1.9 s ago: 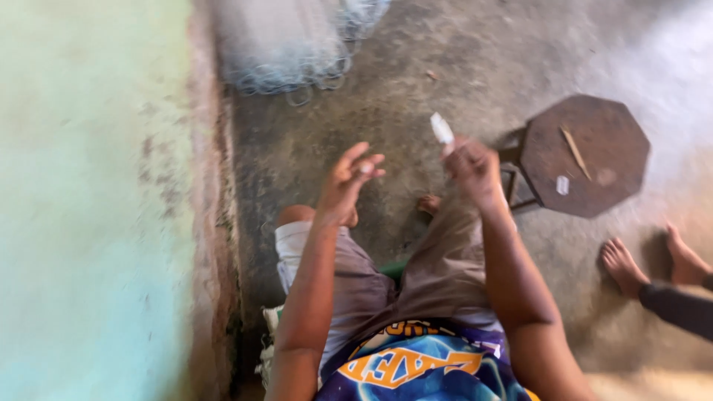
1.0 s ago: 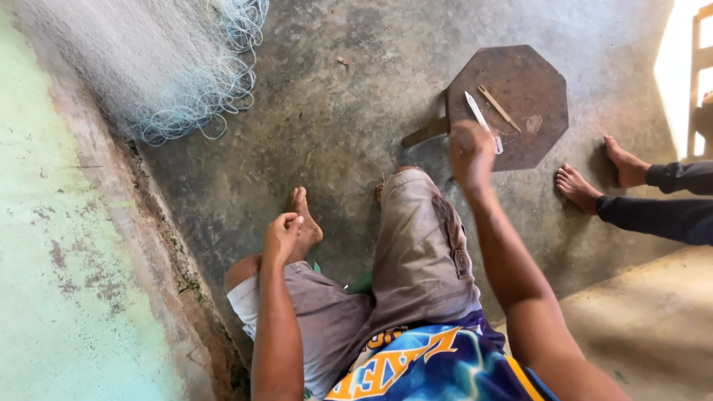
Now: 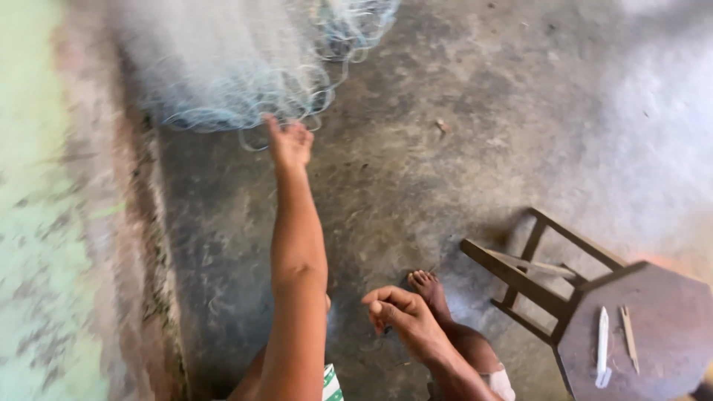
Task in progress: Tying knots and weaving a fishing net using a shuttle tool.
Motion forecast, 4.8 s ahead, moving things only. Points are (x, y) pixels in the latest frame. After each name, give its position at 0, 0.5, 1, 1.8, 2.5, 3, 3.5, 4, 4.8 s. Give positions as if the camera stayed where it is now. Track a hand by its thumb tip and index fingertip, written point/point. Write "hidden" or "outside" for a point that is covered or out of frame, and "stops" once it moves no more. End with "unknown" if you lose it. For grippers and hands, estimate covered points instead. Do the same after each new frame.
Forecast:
white fishing net with blue cord: (239, 61) (240, 64) outside hidden outside outside outside outside outside
left hand: (264, 117)/(291, 118) (271, 268)/(285, 253) outside outside outside outside outside outside outside
right hand: (372, 304)/(366, 305) (365, 286)/(359, 289) (444, 351)/(434, 341) outside outside outside outside outside outside

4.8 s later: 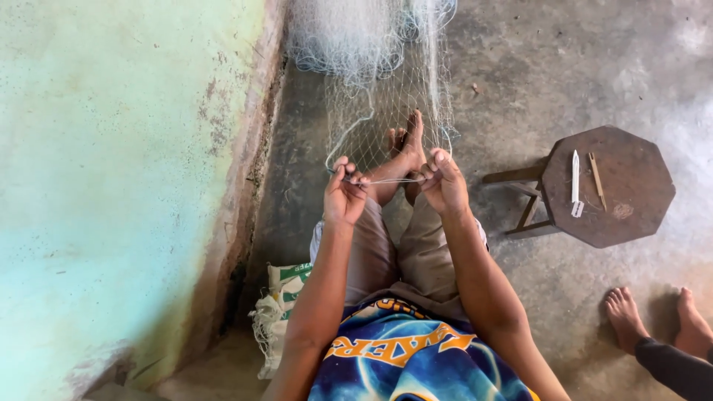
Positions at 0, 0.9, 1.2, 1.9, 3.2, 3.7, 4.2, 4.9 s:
white fishing net with blue cord: (379, 67) (379, 52) (384, 41) (371, 28) (293, 11) (334, 10) (330, 35) outside
razor blade: (577, 208) (577, 208) (577, 208) (589, 202) (534, 141) (379, 215) hidden hidden
green plastic chair: (383, 253) (383, 253) (383, 253) (383, 253) (383, 253) (395, 254) (417, 292) outside
left hand: (342, 167)/(343, 159) (338, 149)/(341, 147) (354, 136)/(361, 130) (288, 118)/(291, 118) (312, 100)/(310, 103) (320, 103)/(318, 105) (378, 99)/(377, 102) (451, 84)/(451, 96)
right hand: (439, 153)/(433, 150) (443, 141)/(438, 139) (446, 134)/(440, 131) (558, 203)/(574, 199) (548, 139)/(560, 139) (382, 209)/(383, 211) (392, 281)/(391, 270) (470, 230)/(468, 222)

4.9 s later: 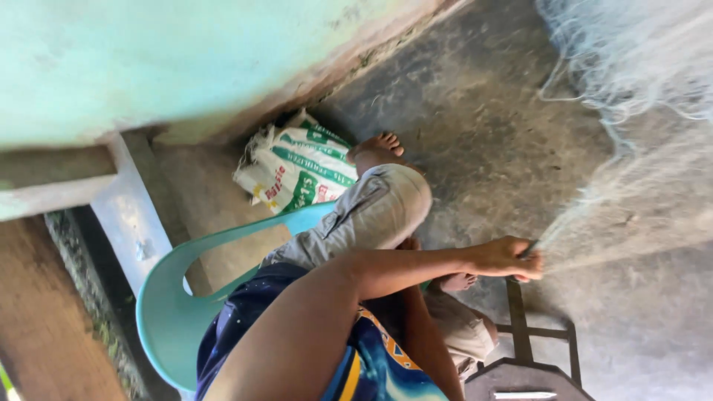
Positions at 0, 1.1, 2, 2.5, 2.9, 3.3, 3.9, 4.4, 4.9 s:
white fishing net with blue cord: (641, 89) (659, 11) (333, 44) (402, 83) (391, 70) (419, 78) (532, 30) (459, 37) (371, 7)
razor blade: hidden hidden hidden hidden hidden hidden (477, 380) (461, 372) (403, 314)
octagonal wooden stool: (528, 376) (528, 376) (528, 376) (528, 376) (528, 376) (528, 376) outside (502, 362) (444, 338)
green plastic chair: (212, 295) (343, 213) hidden hidden hidden hidden hidden hidden hidden
left hand: (541, 273)/(529, 274) (432, 168)/(429, 170) (275, 113)/(273, 116) (328, 119)/(322, 121) (317, 130)/(319, 130) (320, 129)/(322, 130) (326, 87)/(333, 88) (325, 94)/(328, 94) (297, 92)/(301, 92)
right hand: (427, 315)/(434, 310) (367, 213)/(364, 216) (318, 278)/(306, 269) (353, 279)/(342, 271) (349, 273)/(340, 264) (377, 261)/(370, 255) (481, 383)/(481, 368) (471, 373)/(478, 366) (418, 318)/(426, 311)

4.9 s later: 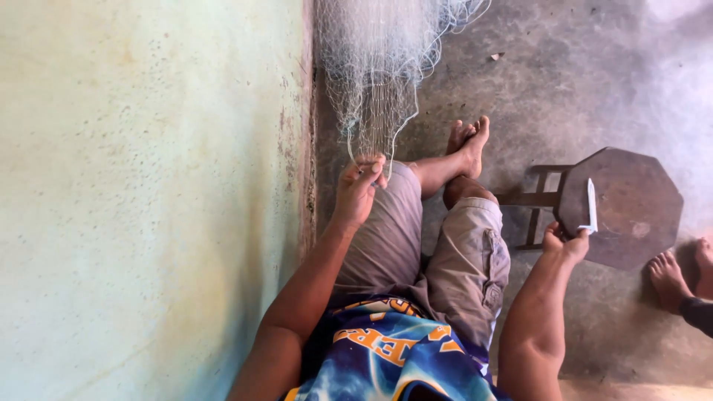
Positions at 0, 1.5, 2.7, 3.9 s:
white fishing net with blue cord: (379, 56) (382, 80) stops
right hand: (589, 226)/(580, 218) (469, 181)/(461, 184) (447, 186)/(439, 188) (445, 186)/(438, 188)

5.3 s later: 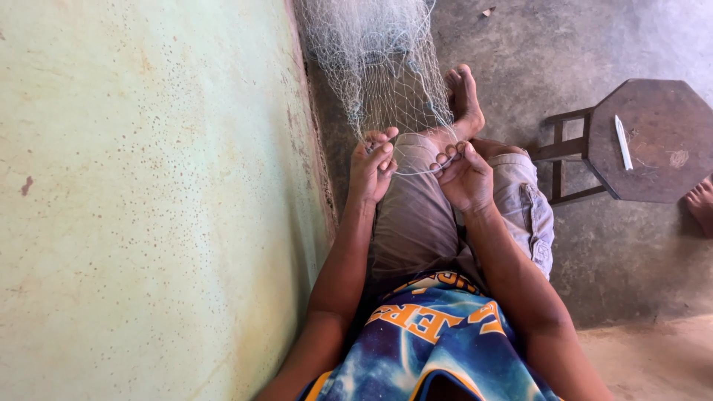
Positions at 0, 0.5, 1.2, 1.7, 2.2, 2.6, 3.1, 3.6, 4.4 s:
white fishing net with blue cord: (377, 56) (377, 55) (362, 53) (362, 61) (356, 61) stops
razor blade: hidden hidden (442, 140) (404, 138) (402, 132) stops
left hand: (389, 146)/(384, 138) (389, 140)/(392, 128) (392, 141)/(396, 132) (398, 138)/(394, 130) (402, 139)/(394, 129) (403, 142)/(395, 129) (399, 142)/(392, 128) (401, 146)/(394, 130) (378, 140)/(380, 133)
right hand: (468, 147)/(461, 150) (464, 147)/(455, 150) (444, 140)/(447, 145) (412, 137)/(412, 131) (403, 139)/(404, 131) (404, 131)/(405, 135) (405, 129)/(406, 134) (406, 127)/(405, 136) (404, 135)/(403, 130)

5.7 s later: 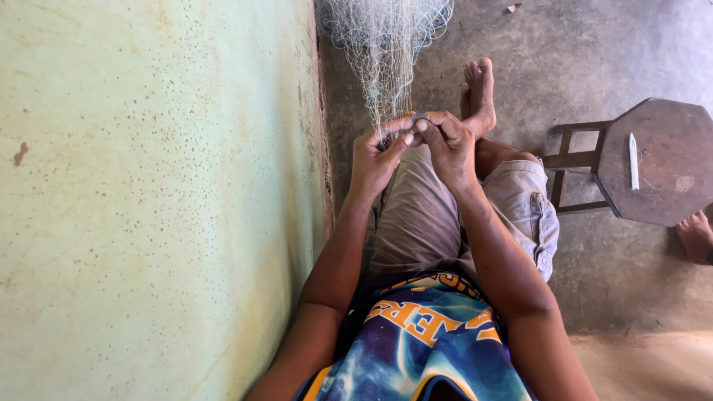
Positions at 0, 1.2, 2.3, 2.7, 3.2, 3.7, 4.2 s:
white fishing net with blue cord: (384, 47) (386, 39) (382, 35) (373, 38) (375, 43) (374, 46) (375, 51)
razor blade: (419, 121) (433, 134) (428, 122) (426, 118) (406, 119) stops
left hand: (415, 134)/(414, 116) (383, 133)/(390, 124) (391, 125)/(382, 124) (388, 121)/(378, 120) (394, 126)/(386, 124) (401, 125)/(388, 120) (400, 128)/(389, 122)
right hand: (418, 122)/(415, 125) (435, 125)/(487, 80) (457, 138)/(452, 140) (429, 124)/(427, 122) (407, 114)/(409, 117) (402, 124)/(403, 123) (402, 119)/(401, 123)

